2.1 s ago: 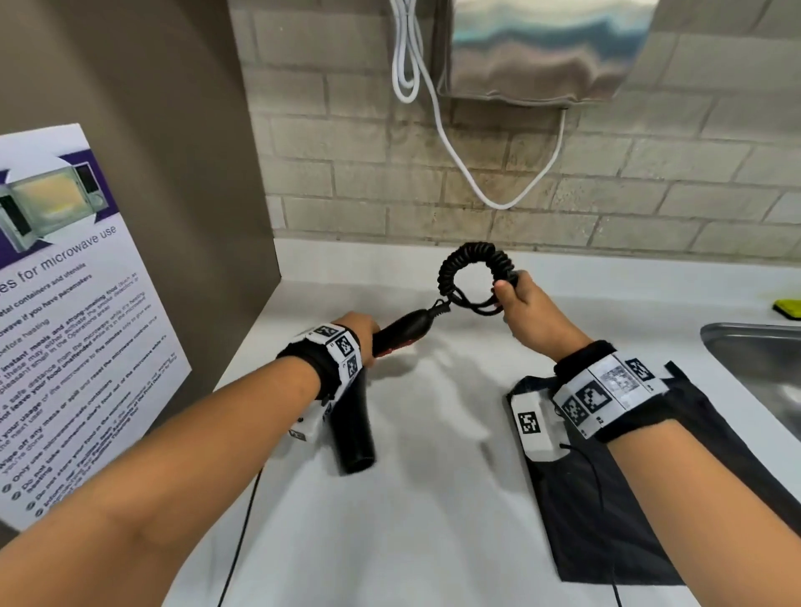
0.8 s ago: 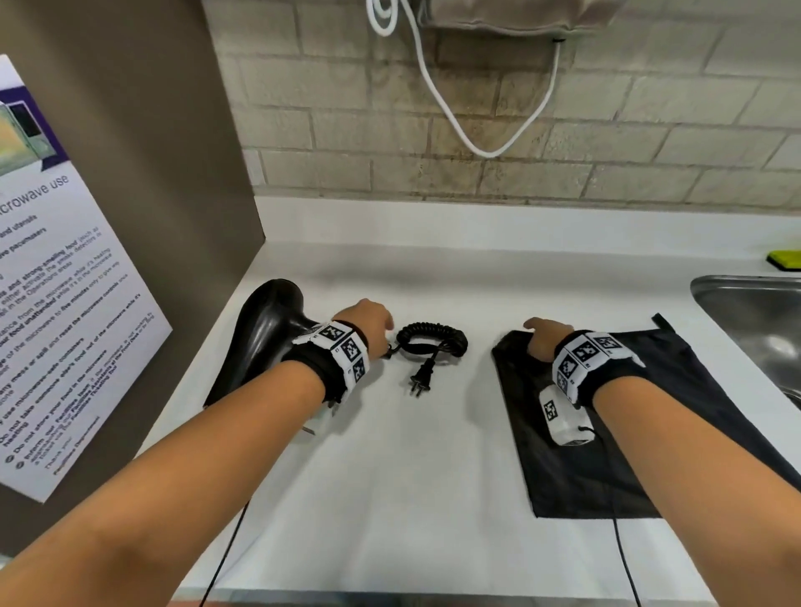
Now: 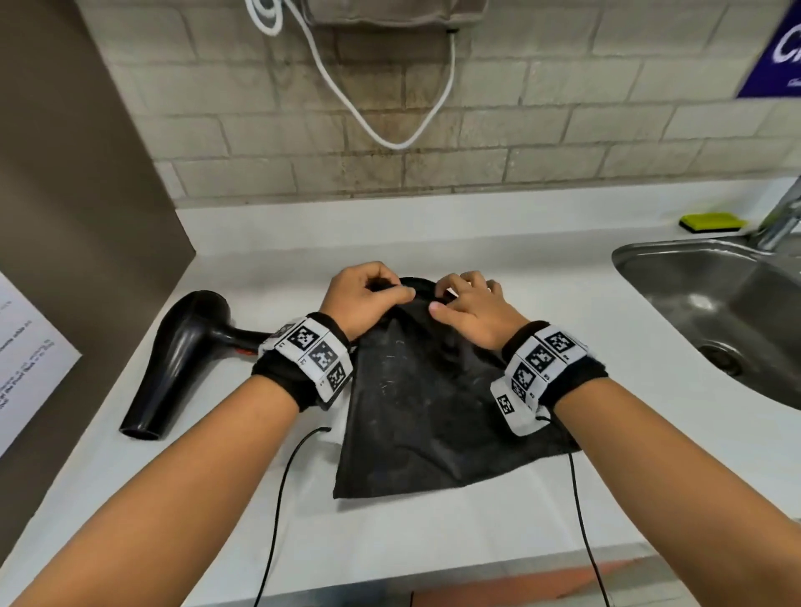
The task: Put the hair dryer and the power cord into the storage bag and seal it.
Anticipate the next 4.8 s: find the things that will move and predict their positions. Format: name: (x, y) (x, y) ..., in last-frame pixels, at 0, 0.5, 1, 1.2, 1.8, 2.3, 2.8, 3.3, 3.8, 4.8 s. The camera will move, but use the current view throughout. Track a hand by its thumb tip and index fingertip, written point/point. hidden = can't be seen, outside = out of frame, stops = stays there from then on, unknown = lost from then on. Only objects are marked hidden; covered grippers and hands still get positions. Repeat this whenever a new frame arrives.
black hair dryer with coiled cord: (194, 340) (194, 340) (194, 340) (194, 340) (194, 340) (194, 340) (194, 340) (194, 340) (194, 340) (171, 328)
black fabric storage bag: (432, 394) (378, 379) (387, 382) (390, 390) (411, 364) (382, 381) (379, 420) (350, 436) (303, 413) (265, 401)
left hand: (414, 292)/(401, 290) (374, 268)/(361, 243) (309, 322)/(352, 326) (312, 320)/(361, 329) (369, 417)/(349, 333) (340, 377)/(314, 342) (328, 466)/(319, 396) (304, 453)/(306, 395) (250, 465)/(251, 384) (183, 380)/(150, 374)
right hand: (427, 302)/(430, 311) (438, 301)/(431, 322) (453, 294)/(442, 306) (454, 358)/(448, 290) (458, 338)/(456, 299) (455, 334)/(420, 332) (419, 402)/(423, 373) (402, 428)/(374, 371) (342, 336)/(365, 328) (315, 337)/(327, 334)

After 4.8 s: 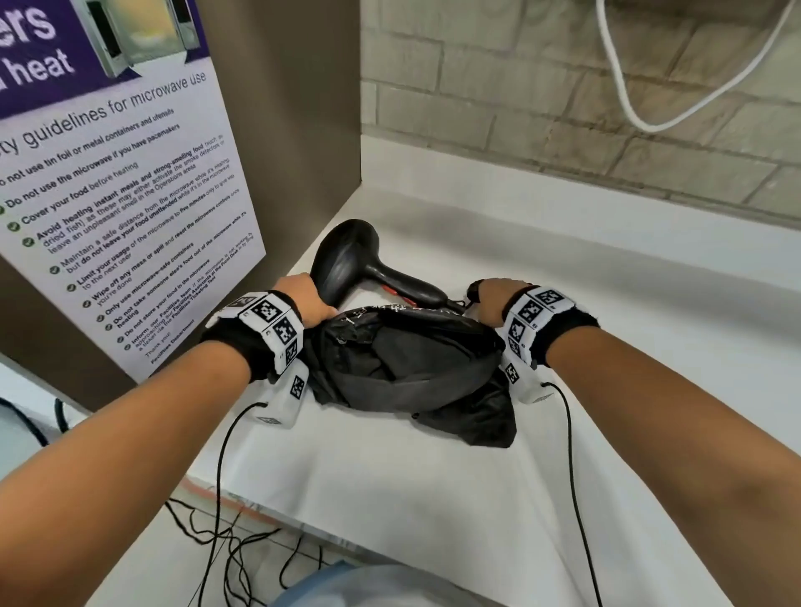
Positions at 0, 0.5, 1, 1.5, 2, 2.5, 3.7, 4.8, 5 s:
black hair dryer with coiled cord: (353, 260) (379, 205) (417, 167) (405, 246) (408, 250) (335, 231) (323, 233) (379, 253) (381, 252)
black fabric storage bag: (411, 369) (411, 369) (411, 369) (411, 369) (411, 369) (411, 369) (459, 352) (473, 344) (470, 352)
left hand: (338, 309)/(310, 291) (350, 263)/(337, 224) (382, 247)/(361, 191) (377, 320)/(356, 278) (421, 268)/(403, 177) (453, 312)/(481, 254) (461, 294)/(471, 260) (469, 305)/(485, 263) (472, 292)/(486, 262)
right hand: (465, 313)/(475, 313) (449, 265)/(465, 256) (519, 214)/(492, 229) (502, 303)/(489, 282) (482, 295)/(475, 289) (471, 275)/(491, 249) (543, 250)/(499, 235) (495, 290)/(485, 275) (487, 324)/(474, 280)

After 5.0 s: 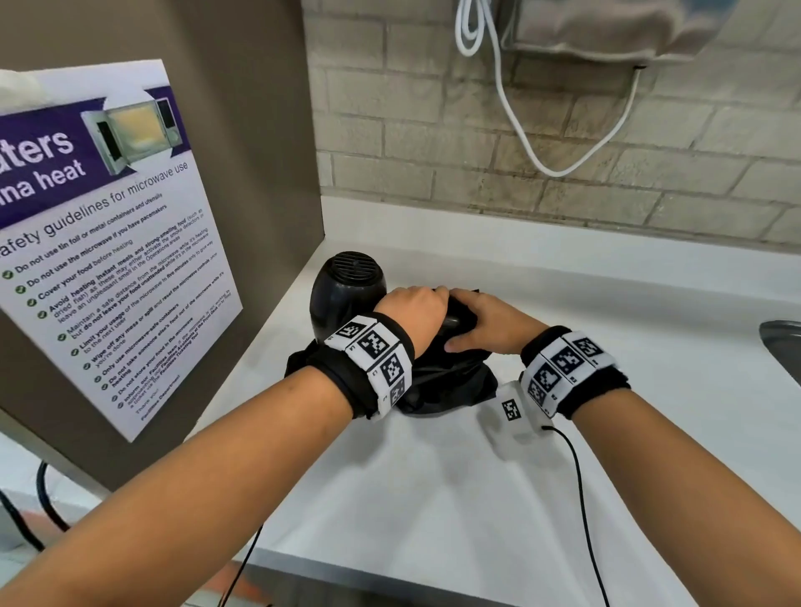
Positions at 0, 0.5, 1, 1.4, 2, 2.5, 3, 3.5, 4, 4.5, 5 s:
black hair dryer with coiled cord: (349, 292) (356, 293) (408, 281) (427, 279) (453, 267) (454, 257) (453, 245) hidden hidden hidden hidden
black fabric storage bag: (436, 369) (384, 372) (409, 356) (431, 334) (457, 321) (462, 308) (468, 278) (485, 269) (509, 286) (496, 292) (472, 291)
left hand: (432, 319)/(440, 292) (317, 338)/(313, 326) (327, 306)/(350, 316) (364, 271)/(386, 256) (390, 264)/(407, 275) (404, 239)/(412, 237) (403, 185)/(405, 200) (410, 188)/(421, 188) (416, 201)/(445, 193) (432, 219)/(439, 201) (445, 224)/(448, 199)
right hand: (449, 345)/(433, 309) (426, 329)/(419, 299) (474, 319)/(463, 289) (492, 323)/(481, 289) (517, 313)/(514, 285) (518, 300)/(511, 269) (524, 295)/(515, 263) (580, 270)/(587, 282) (605, 259)/(583, 244) (571, 275)/(557, 267) (509, 279)/(501, 268)

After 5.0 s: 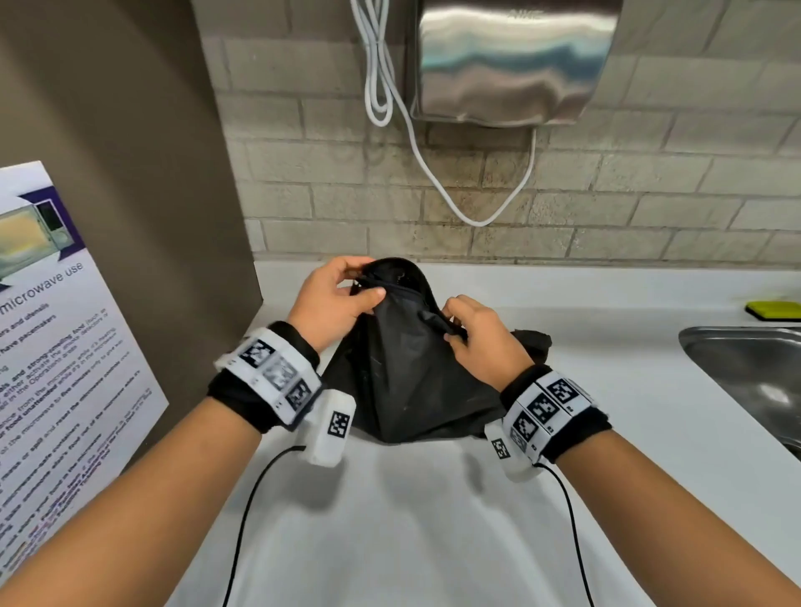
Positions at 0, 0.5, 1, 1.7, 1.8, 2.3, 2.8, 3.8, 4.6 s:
black fabric storage bag: (413, 363) (413, 374) (410, 383) (408, 377) (416, 369) (430, 372) (431, 351) (426, 356) (432, 332)
left hand: (378, 291)/(379, 266) (400, 304)/(413, 280) (401, 322)/(418, 304) (402, 312)/(405, 302) (385, 296)/(386, 289) (334, 299)/(370, 305) (351, 298)/(364, 265) (366, 312)/(363, 291) (399, 331)/(409, 290)
right hand: (451, 334)/(442, 324) (413, 308)/(410, 312) (396, 323)/(417, 338) (431, 304)/(437, 324) (456, 298)/(462, 319) (572, 318)/(565, 329) (542, 310)/(530, 306) (489, 303)/(488, 297) (479, 314)/(482, 291)

